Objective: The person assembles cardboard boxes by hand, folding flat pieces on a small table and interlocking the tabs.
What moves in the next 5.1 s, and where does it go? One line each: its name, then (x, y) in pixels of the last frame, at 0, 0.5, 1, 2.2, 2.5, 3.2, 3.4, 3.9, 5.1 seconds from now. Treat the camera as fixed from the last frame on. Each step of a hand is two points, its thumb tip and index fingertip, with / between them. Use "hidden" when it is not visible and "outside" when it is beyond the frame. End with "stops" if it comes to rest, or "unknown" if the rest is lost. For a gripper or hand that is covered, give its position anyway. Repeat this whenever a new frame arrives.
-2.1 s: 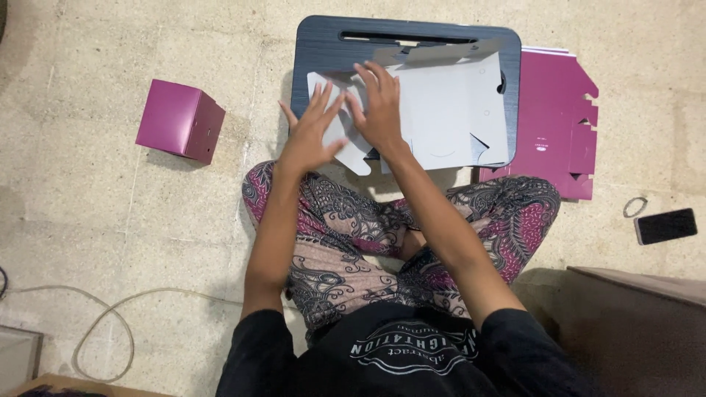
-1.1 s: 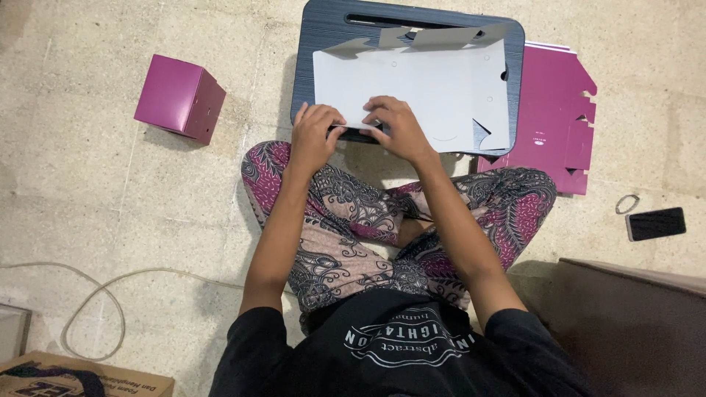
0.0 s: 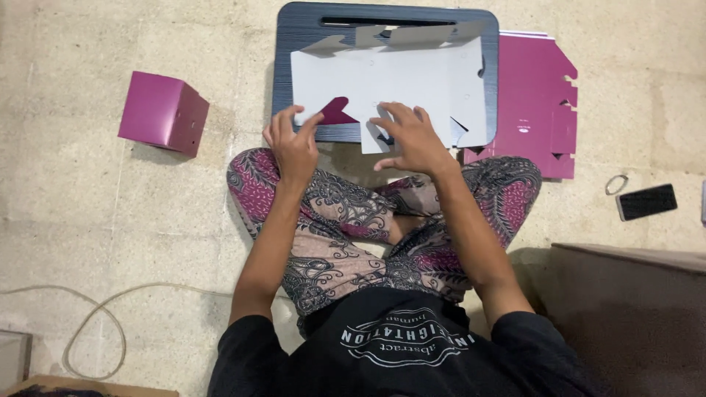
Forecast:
magenta cardboard box with white inside: (388, 88) (392, 89) (392, 81) (392, 88) (388, 90) (375, 73) (374, 71) (374, 72) (347, 93)
left hand: (311, 125)/(321, 116) (359, 145)/(371, 128) (369, 116)/(363, 108) (368, 145)/(395, 125) (377, 145)/(394, 129) (380, 115)/(374, 82) (382, 110)/(380, 81) (381, 111)/(389, 96) (407, 133)/(405, 126)
right hand: (371, 169)/(369, 121) (385, 146)/(377, 126) (377, 119)/(383, 115) (423, 172)/(414, 135) (428, 156)/(420, 131) (403, 114)/(432, 78) (405, 110)/(434, 73) (405, 109)/(426, 76) (423, 123)/(432, 126)

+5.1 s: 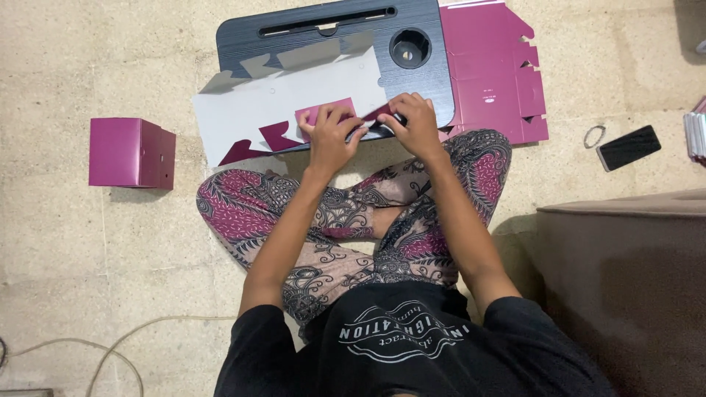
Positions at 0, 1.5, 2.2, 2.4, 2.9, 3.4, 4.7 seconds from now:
magenta cardboard box with white inside: (296, 101) (293, 109) (303, 129) (303, 134) (305, 138) (307, 135) (319, 132)
left hand: (364, 128)/(361, 122) (324, 125)/(289, 104) (327, 138)/(280, 89) (334, 143)/(290, 90) (317, 127)/(273, 87) (320, 139)/(303, 109) (327, 159)/(322, 147)
right hand: (377, 116)/(388, 117) (376, 108)/(388, 111) (378, 115)/(386, 123) (371, 120)/(378, 121) (367, 121)/(363, 125) (360, 128)/(359, 129) (356, 155)/(348, 139)

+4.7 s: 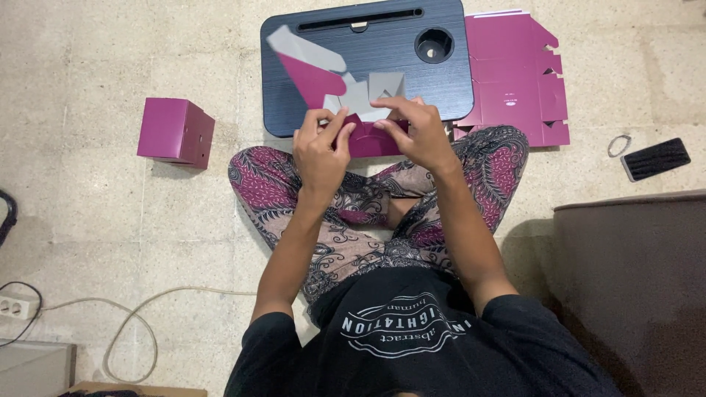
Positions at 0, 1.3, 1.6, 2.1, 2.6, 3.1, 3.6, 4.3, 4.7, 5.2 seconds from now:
magenta cardboard box with white inside: (344, 97) (368, 92) (364, 85) (354, 91) (371, 175) (371, 182) (369, 180) (354, 73) (349, 75) (349, 77)
left hand: (349, 123)/(345, 112) (416, 156)/(407, 133) (384, 141)/(394, 128) (330, 128)/(340, 119) (323, 157)/(329, 148) (365, 180)/(360, 165) (356, 160)/(358, 150) (335, 74)/(329, 54) (338, 78)/(328, 49) (336, 83)/(329, 56)
right hand: (376, 121)/(369, 103) (427, 126)/(423, 123) (415, 127)/(406, 115) (373, 122)/(385, 115) (385, 162)/(397, 167) (382, 173)/(395, 182) (382, 185)/(390, 186) (358, 75)/(370, 86) (351, 79)/(364, 94) (354, 86)/(361, 88)

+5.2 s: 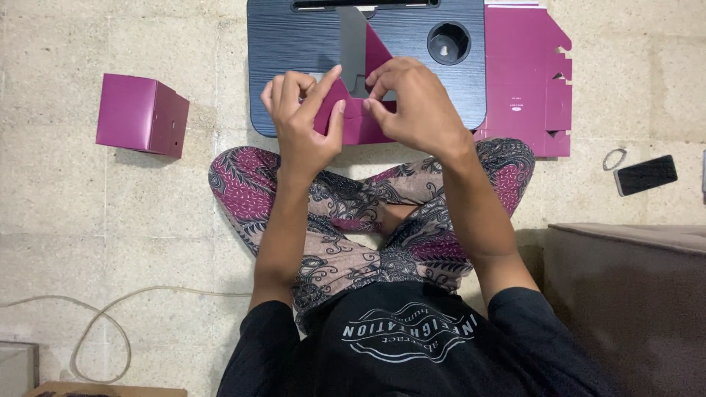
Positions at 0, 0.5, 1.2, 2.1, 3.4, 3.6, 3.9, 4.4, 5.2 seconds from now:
magenta cardboard box with white inside: (359, 94) (351, 92) (351, 93) (352, 91) (357, 88) (353, 80) (349, 69) (367, 84) (386, 212)
left hand: (342, 100)/(337, 70) (330, 97)/(324, 74) (343, 112)/(343, 88) (349, 118)/(353, 99) (352, 112)/(350, 81) (347, 106)/(351, 83) (366, 116)/(365, 109) (339, 102)/(330, 85) (334, 134)/(342, 112)
right hand: (363, 104)/(370, 107) (359, 105)/(366, 112) (365, 112)/(370, 121) (372, 103)/(368, 111) (371, 101)/(372, 94) (368, 105)/(366, 99) (386, 103)/(383, 90) (403, 100)/(390, 80) (425, 130)/(419, 111)

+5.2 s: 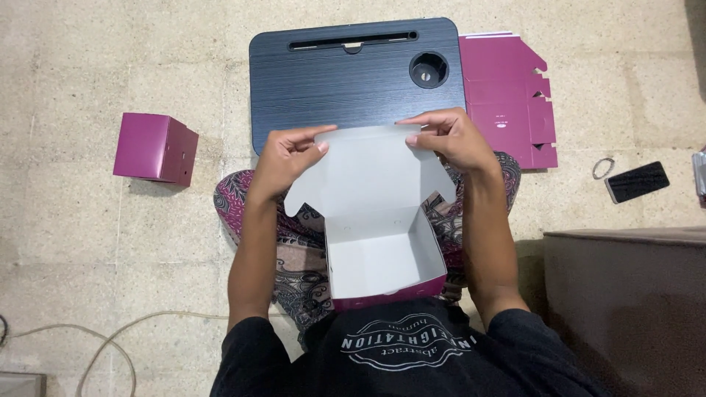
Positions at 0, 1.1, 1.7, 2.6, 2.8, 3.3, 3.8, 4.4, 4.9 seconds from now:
magenta cardboard box with white inside: (377, 218) (372, 236) (373, 166) (359, 183) (363, 170) (356, 107) (353, 85) (361, 103) (365, 106)
left hand: (327, 149)/(333, 129) (338, 160)/(346, 153) (346, 92)/(337, 96) (350, 127)/(345, 98) (338, 121)/(332, 92) (327, 56)/(315, 35) (311, 77)/(298, 57) (319, 100)/(315, 112) (317, 110)/(315, 114)
right hand: (409, 142)/(401, 126) (389, 157)/(385, 147) (392, 89)/(388, 85) (379, 125)/(379, 104) (385, 122)/(383, 101) (410, 74)/(428, 78) (405, 74)/(406, 66) (408, 90)/(409, 102) (419, 92)/(416, 104)

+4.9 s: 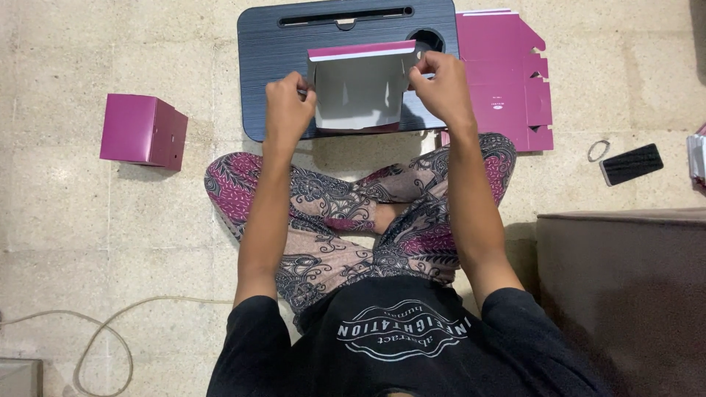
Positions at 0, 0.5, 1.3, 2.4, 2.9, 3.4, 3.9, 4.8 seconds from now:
magenta cardboard box with white inside: (360, 88) (364, 89) (367, 94) (365, 90) (365, 93) (370, 94) (370, 92) (376, 93)
left hand: (310, 92)/(309, 96) (314, 93)/(313, 94) (315, 98)/(315, 95) (320, 103)/(315, 97) (319, 104)/(313, 93) (325, 106)/(315, 85) (324, 105)/(320, 94) (331, 106)/(325, 85)
right hand: (416, 73)/(412, 86) (421, 74)/(417, 82) (423, 80)/(424, 88) (416, 81)/(419, 75) (415, 85)/(420, 74) (416, 88)/(417, 69) (416, 88)/(414, 69) (427, 87)/(421, 88)

